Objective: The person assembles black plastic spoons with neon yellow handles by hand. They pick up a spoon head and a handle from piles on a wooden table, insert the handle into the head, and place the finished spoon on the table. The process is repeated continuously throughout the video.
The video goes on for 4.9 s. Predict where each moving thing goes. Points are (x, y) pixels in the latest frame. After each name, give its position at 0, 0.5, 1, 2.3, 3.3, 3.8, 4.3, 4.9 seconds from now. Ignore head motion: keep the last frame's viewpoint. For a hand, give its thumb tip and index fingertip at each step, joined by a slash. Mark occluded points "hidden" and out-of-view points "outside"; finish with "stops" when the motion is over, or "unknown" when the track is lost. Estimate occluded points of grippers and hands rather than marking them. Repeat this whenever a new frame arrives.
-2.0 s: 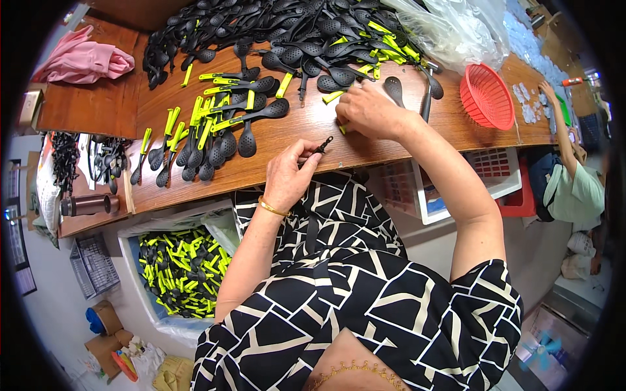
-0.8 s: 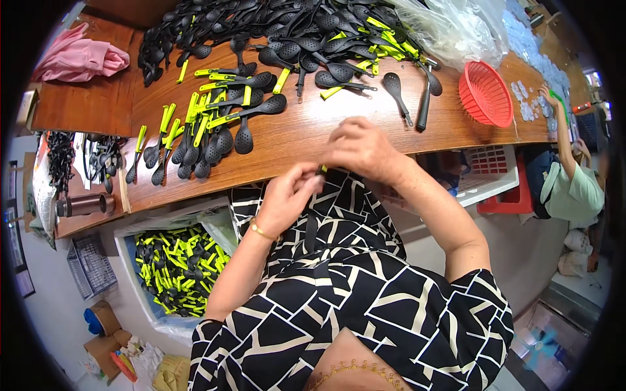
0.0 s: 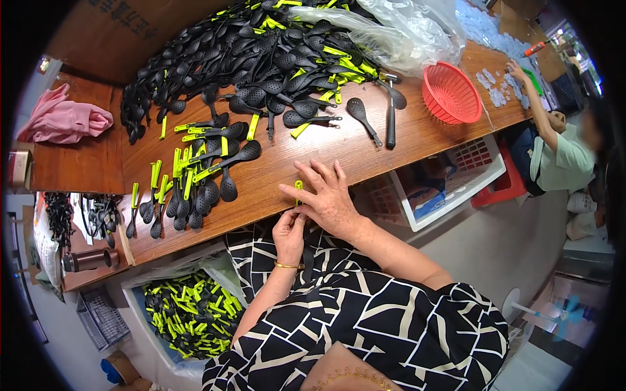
black slotted spoon head: (300, 217) (259, 174) (214, 125) stops
neon yellow handle: (298, 191) (249, 148) (200, 105) stops
black slotted spoon head: (360, 115) (356, 107) (302, 174) (290, 177) (306, 224) (302, 233) (269, 213) (227, 185)
neon yellow handle: (300, 129) (300, 129) (297, 133) (312, 165) (302, 189) (301, 193) (224, 141) (229, 142)
neon yellow handle: hidden hidden hidden hidden hidden hidden (338, 84) (355, 107)
left hand: (303, 214)/(305, 208) (232, 179)/(209, 156) (305, 180)/(297, 163) (296, 177)/(291, 173) (307, 213)/(311, 209) (302, 213)/(306, 208) (255, 162)/(250, 146) (341, 105)/(334, 101)
right hand: (300, 208)/(286, 188) (362, 129)/(366, 119) (299, 138)/(297, 130) (313, 172)/(310, 165) (306, 207)/(300, 200) (302, 196)/(290, 175) (337, 86)/(332, 80) (355, 114)/(352, 101)

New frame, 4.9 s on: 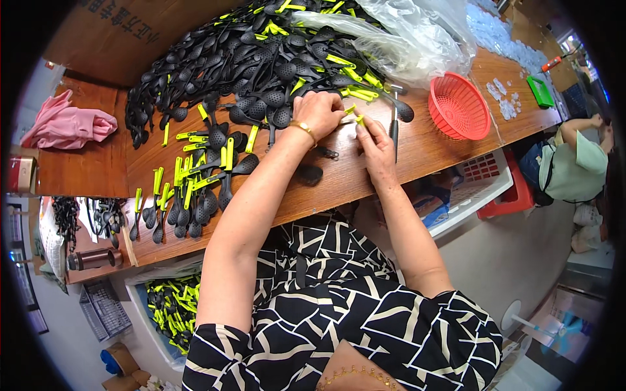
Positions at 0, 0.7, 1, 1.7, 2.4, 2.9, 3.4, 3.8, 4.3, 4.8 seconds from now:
black slotted spoon head: (323, 152) (323, 152) (316, 149) (298, 177) (291, 192) (286, 241) (290, 229) (272, 227) (208, 200) hidden
neon yellow handle: (358, 119) (329, 142) (334, 143) (329, 162) (308, 187) (290, 227) (285, 201) (276, 199) (219, 166) (219, 166)
black slotted spoon head: (308, 174) (308, 174) (308, 174) (308, 174) (308, 174) (308, 174) (308, 174) (308, 174) (298, 189) (293, 176)
neon yellow handle: hidden (325, 134) (325, 134) (325, 134) (325, 134) (325, 134) (325, 134) (325, 134) (330, 125) (339, 128)
left hand: (344, 116)/(338, 111) (302, 122)/(301, 117) (309, 138)/(319, 130) (301, 182)/(306, 173) (291, 198)/(293, 186) (281, 239)/(287, 233) (291, 228)/(295, 223) (273, 227)/(277, 223) (297, 175)/(284, 164) (298, 180)/(290, 159)
right hand: (357, 127)/(355, 112) (324, 155)/(332, 141) (327, 154)/(334, 144) (333, 170)/(327, 158) (316, 189)/(312, 184) (297, 222)/(286, 219) (286, 227)/(287, 219) (301, 190)/(284, 186) (335, 122)/(336, 114) (346, 128)/(342, 122)

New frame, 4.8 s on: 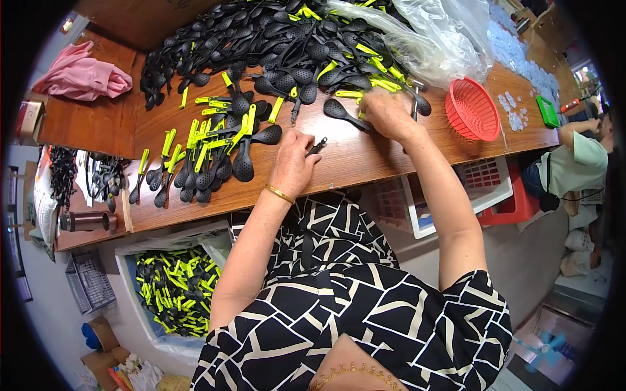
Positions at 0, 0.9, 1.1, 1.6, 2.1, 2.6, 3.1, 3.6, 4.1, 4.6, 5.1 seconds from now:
black slotted spoon head: (315, 150) (305, 169) (302, 180) (290, 209) (295, 210) (300, 203) (288, 212) (257, 181) stops
neon yellow handle: (363, 112) (326, 162) (324, 175) (311, 200) (305, 195) (301, 173) (290, 169) (268, 136) stops
black slotted spoon head: (339, 111) (339, 111) (339, 111) (339, 111) (339, 111) (339, 111) (339, 111) (339, 111) (358, 125) (363, 136) (352, 145)
neon yellow handle: (349, 94) (349, 94) (349, 94) (349, 94) (349, 94) (349, 94) (350, 95) (379, 98) (385, 128) (380, 131) (372, 140)
left hand: (316, 157)/(311, 136) (307, 170)/(305, 164) (305, 178)/(303, 170) (301, 200)/(301, 193) (303, 203)/(308, 198) (312, 192)/(313, 188) (289, 190)/(290, 182) (249, 165)/(226, 150) (350, 120)/(353, 117) (364, 139)/(366, 129) (356, 148)/(358, 139)
right hand: (366, 116)/(363, 109) (321, 165)/(320, 159) (322, 177)/(321, 169) (316, 196)/(314, 186) (310, 196)/(305, 190) (305, 192)/(303, 184) (365, 108)/(361, 99) (374, 101)/(380, 89) (384, 131)/(385, 124) (382, 133)/(384, 126) (372, 141)/(376, 134)

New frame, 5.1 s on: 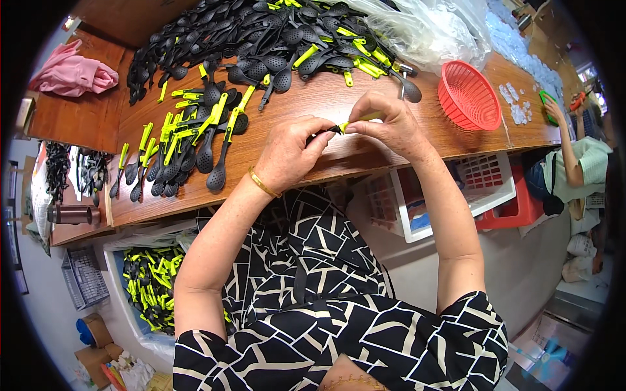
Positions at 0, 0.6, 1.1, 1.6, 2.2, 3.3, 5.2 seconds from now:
black slotted spoon head: (323, 133) (311, 169) (305, 198) (293, 211) hidden (216, 151) (216, 151)
neon yellow handle: (347, 126) (322, 161) (313, 165) (296, 167) (234, 104) stops
black slotted spoon head: hidden hidden hidden hidden hidden (306, 138) (287, 230)
neon yellow handle: hidden hidden hidden hidden (350, 85) (360, 109) (293, 192)
left hand: (329, 137)/(332, 127) (313, 171)/(316, 161) (308, 194)/(312, 190) (296, 195)/(301, 187) (228, 118)/(216, 97) (312, 139)/(317, 129) (290, 218)/(306, 207)
right hand: (347, 128)/(353, 120) (329, 160)/(322, 153) (307, 192)/(302, 179) (346, 109)/(341, 91) (357, 71)/(359, 65) (341, 118)/(341, 108) (293, 211)/(279, 191)

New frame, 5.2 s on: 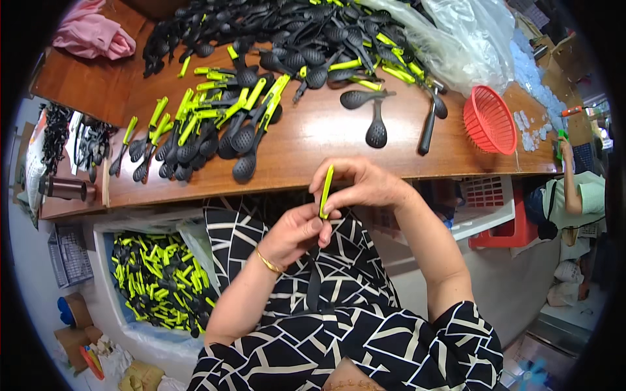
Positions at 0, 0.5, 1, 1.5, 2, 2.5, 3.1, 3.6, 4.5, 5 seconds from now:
black slotted spoon head: (318, 230) (301, 198) (298, 217) (291, 196) (291, 165) stops
neon yellow handle: (326, 191) (304, 170) (300, 157) (294, 132) (277, 114) stops
black slotted spoon head: (377, 130) (377, 130) (377, 130) (377, 130) (377, 130) (365, 142) (353, 152) (354, 154) (338, 203) (327, 198)
neon yellow handle: hidden hidden hidden (359, 70) (400, 116) (372, 136) (377, 128) (374, 132) (335, 169) (331, 167)
left hand: (319, 218)/(334, 207) (308, 195)/(312, 190) (304, 193)/(309, 182) (294, 171)/(300, 156) (277, 137)/(251, 107) (357, 145)/(352, 121) (354, 157)/(365, 149) (354, 162)/(365, 154) (337, 195)/(339, 187) (334, 191)/(339, 186)
right hand: (325, 210)/(311, 188) (306, 192)/(308, 148) (340, 135)/(341, 99) (369, 74)/(367, 69) (393, 125)/(396, 121) (361, 148)/(366, 138) (366, 137)/(366, 126) (366, 142)/(361, 123) (337, 193)/(341, 143) (331, 186)/(336, 138)

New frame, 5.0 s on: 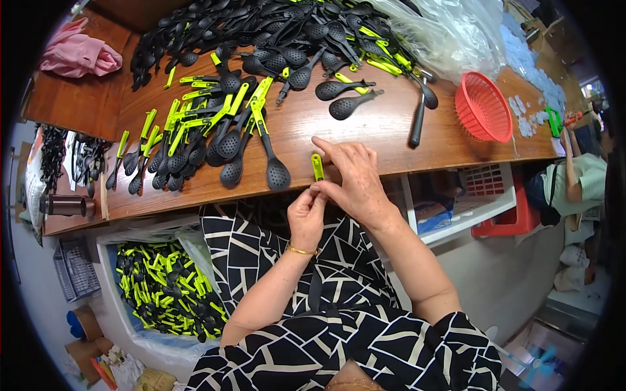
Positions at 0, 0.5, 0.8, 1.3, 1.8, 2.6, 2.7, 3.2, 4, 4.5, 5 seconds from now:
black slotted spoon head: (317, 198) (267, 140) (296, 120) stops
neon yellow handle: (317, 167) (226, 125) (240, 141) stops
black slotted spoon head: (346, 107) (345, 110) (328, 141) (349, 134) (339, 133) (341, 190) (322, 216) (325, 199) (276, 95) stops
neon yellow handle: hidden hidden hidden (374, 72) (370, 123) (352, 176) (349, 171) (336, 166) (225, 98) stops
black slotted spoon head: (334, 89) (334, 89) (334, 89) (334, 89) (334, 89) (334, 89) (334, 89) (334, 89) (334, 89) (362, 89) (366, 111)
neon yellow handle: hidden hidden hidden hidden (391, 63) (391, 63) (391, 63) (391, 63) (385, 62) (422, 104) (390, 113)
left hand: (325, 190)/(330, 185) (247, 152)/(264, 137) (333, 163)/(333, 149) (349, 142)/(345, 130) (342, 143)/(340, 134) (343, 181)/(350, 182) (333, 193)/(345, 200) (332, 193)/(336, 190) (354, 152)/(357, 133) (364, 94)/(359, 73) (364, 116)/(365, 107)
right hand: (320, 186)/(321, 137) (365, 105)/(362, 95) (348, 119)/(344, 105) (379, 81)/(381, 73) (382, 121)/(373, 115) (364, 166)/(352, 161) (356, 182)/(344, 179) (334, 190)/(332, 181) (384, 68)/(384, 66) (418, 101)/(411, 95) (390, 116)/(391, 107)

